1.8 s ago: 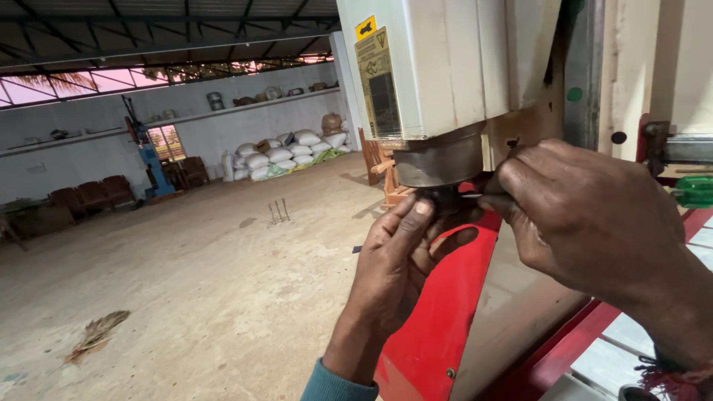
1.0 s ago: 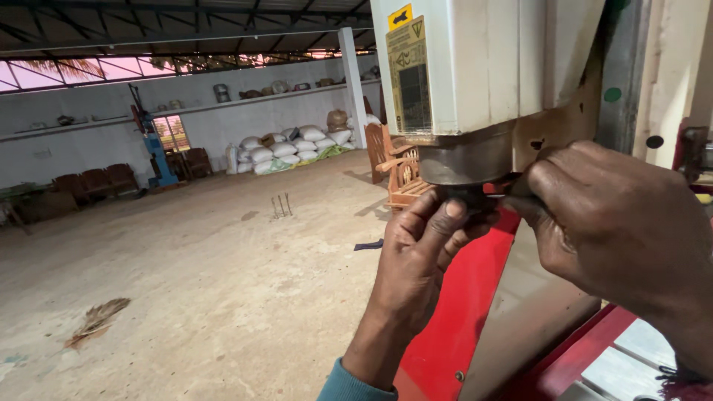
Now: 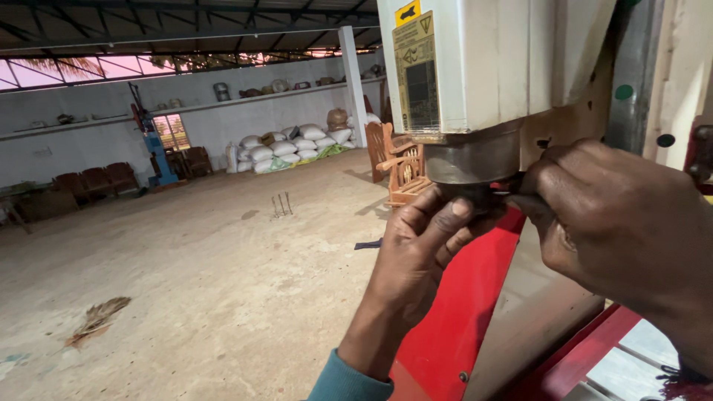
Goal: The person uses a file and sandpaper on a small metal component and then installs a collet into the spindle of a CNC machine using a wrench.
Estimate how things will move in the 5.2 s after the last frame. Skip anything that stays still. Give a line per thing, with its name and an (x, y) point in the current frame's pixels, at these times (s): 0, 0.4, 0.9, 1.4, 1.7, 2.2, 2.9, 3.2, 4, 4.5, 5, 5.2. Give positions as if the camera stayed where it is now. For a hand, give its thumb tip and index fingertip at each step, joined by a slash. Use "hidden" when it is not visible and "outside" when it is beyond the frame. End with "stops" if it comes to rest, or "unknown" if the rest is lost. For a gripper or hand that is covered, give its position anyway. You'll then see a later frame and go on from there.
green-handled screwdriver: (510, 194) (507, 195) (506, 197) (504, 197) (507, 199) (506, 198) (506, 198) (504, 199) (506, 200) (507, 199) (566, 177) (613, 160)
left hand: (462, 203)/(476, 182) (470, 205)/(473, 182) (468, 203)/(474, 184) (479, 207)/(460, 191) (459, 204)/(474, 187) (470, 204)/(466, 182) (470, 204)/(463, 184) (462, 203)/(464, 186) (469, 204)/(464, 190) (459, 207)/(470, 186) (409, 222)/(418, 208) (435, 260)/(445, 258)
right hand: (562, 211)/(553, 192) (549, 218)/(544, 190) (552, 210)/(542, 192) (531, 210)/(543, 200) (528, 211)/(546, 200) (544, 214)/(554, 198) (530, 213)/(550, 202) (549, 217)/(546, 197) (521, 209)/(547, 204) (546, 212)/(547, 198) (546, 187)/(555, 184) (558, 164)/(565, 161)

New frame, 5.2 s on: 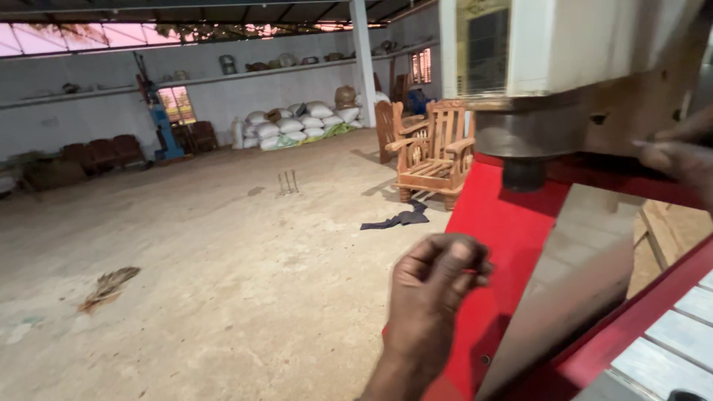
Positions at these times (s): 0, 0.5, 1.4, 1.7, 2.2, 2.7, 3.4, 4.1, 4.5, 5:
green-handled screwdriver: (657, 146) (644, 154) (616, 171) (641, 171) (645, 176) (570, 184) (552, 188) (558, 189) stops
black threaded spindle shaft: (524, 175) (524, 175) (504, 181) (503, 180) (509, 180) (507, 182) (506, 182) (512, 183) stops
left hand: (462, 247)/(472, 246) (480, 282)/(512, 274) (487, 179)/(520, 176) (459, 179)/(519, 172) (473, 183)/(517, 185) (471, 181)/(514, 181) (481, 189)/(507, 180) (492, 193)/(514, 181) (483, 186)/(524, 184) (504, 194)/(513, 177)
right hand: (594, 149)/(602, 146) (598, 170)/(599, 166) (583, 178)/(589, 172) (587, 170)/(593, 159) (588, 172)/(588, 160) (565, 198)/(566, 185) (556, 207)/(558, 190) (554, 207)/(549, 179) (561, 211)/(551, 184) (562, 205)/(552, 182)

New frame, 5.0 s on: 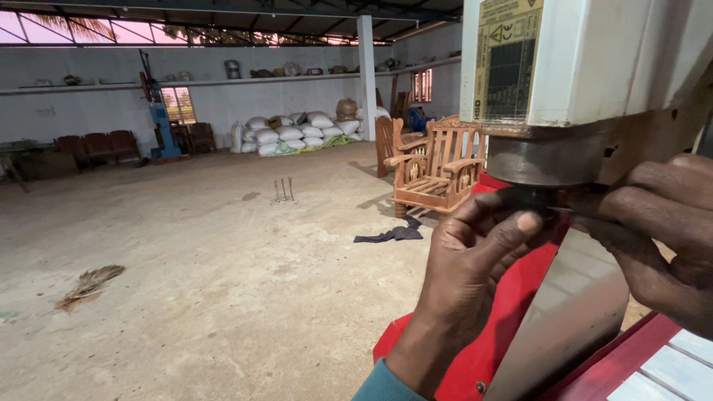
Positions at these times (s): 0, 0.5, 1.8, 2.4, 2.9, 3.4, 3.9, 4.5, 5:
green-handled screwdriver: (577, 213) (589, 208) (582, 203) (594, 213) outside outside outside outside outside
black threaded spindle shaft: (531, 200) (536, 202) (538, 204) (545, 214) (563, 219) (563, 219) hidden hidden hidden
left hand: (522, 214)/(530, 197) (530, 223)/(524, 195) (518, 211)/(546, 198) (546, 231)/(552, 207) (645, 374)/(632, 310) outside outside outside outside
right hand: (580, 228)/(570, 204) (597, 222)/(589, 204) (598, 219)/(575, 196) (609, 235)/(584, 201) (681, 349)/(682, 322) outside outside outside outside

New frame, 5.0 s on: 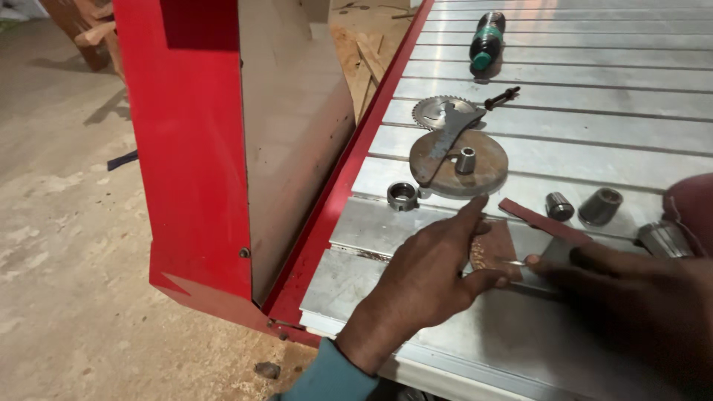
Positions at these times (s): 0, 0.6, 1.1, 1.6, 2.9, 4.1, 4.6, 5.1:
green-handled screwdriver: (540, 264) (539, 254) (519, 260) (520, 272) (510, 277) (540, 248) (519, 247) (514, 254)
brown sandpaper piece: (495, 251) (502, 241) (505, 235) (509, 232) (503, 237) (496, 243) (496, 244) (495, 238)
right hand: (575, 292)/(530, 257) (558, 293)/(521, 264) (544, 291)/(512, 267) (539, 287)/(512, 268) (547, 276)/(527, 266) (560, 247)/(531, 244) (555, 253)/(530, 250) (547, 261)/(524, 255)

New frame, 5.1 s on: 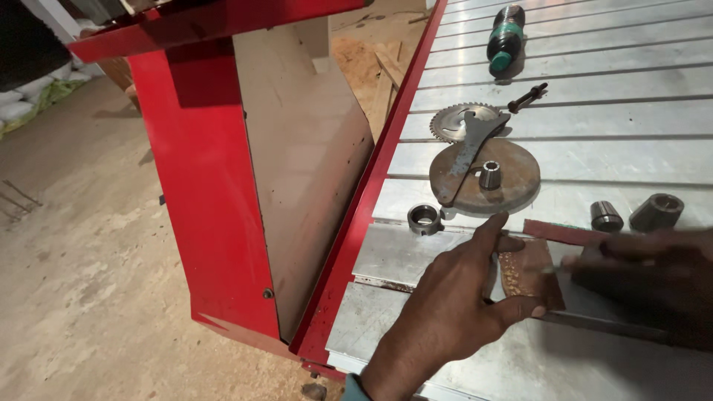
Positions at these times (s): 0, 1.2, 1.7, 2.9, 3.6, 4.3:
green-handled screwdriver: (568, 267) (562, 246) (583, 243) (572, 286) (575, 261) (568, 262)
right hand: (611, 275)/(582, 267) (611, 280)/(580, 263) (614, 282)/(583, 261) (606, 296)/(571, 267) (605, 277)/(574, 247) (625, 282)/(583, 246)

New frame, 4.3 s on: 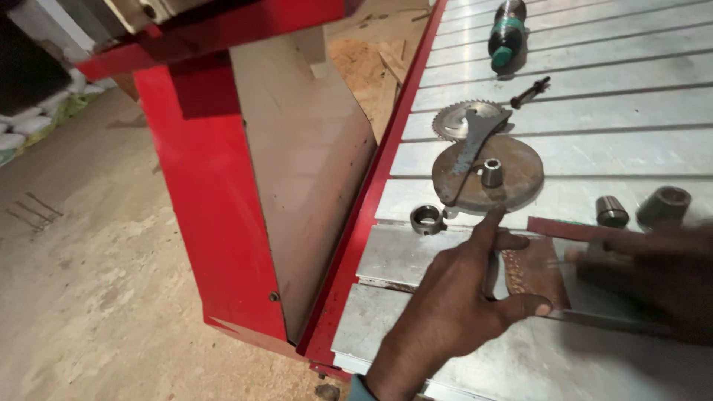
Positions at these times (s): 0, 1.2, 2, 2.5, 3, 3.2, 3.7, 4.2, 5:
green-handled screwdriver: (579, 261) (579, 225) (523, 254) (512, 248) (504, 257) (509, 251) (503, 258) (512, 254) (511, 264)
brown sandpaper piece: (535, 273) (529, 271) outside stops
left hand: (548, 311)/(500, 205) (547, 308)/(503, 199) (435, 307)/(430, 280) (403, 321)/(397, 289) (386, 321)/(396, 289) (382, 313)/(401, 291) (362, 307)/(405, 300) (389, 322)/(403, 298) (373, 298)/(390, 293)
right hand: (640, 281)/(595, 244) (629, 263)/(585, 213) (554, 254)/(524, 245) (537, 255)/(515, 236) (529, 266)/(496, 242) (530, 256)/(514, 234) (535, 266)/(504, 240) (537, 262)/(515, 243) (536, 261)/(512, 249)

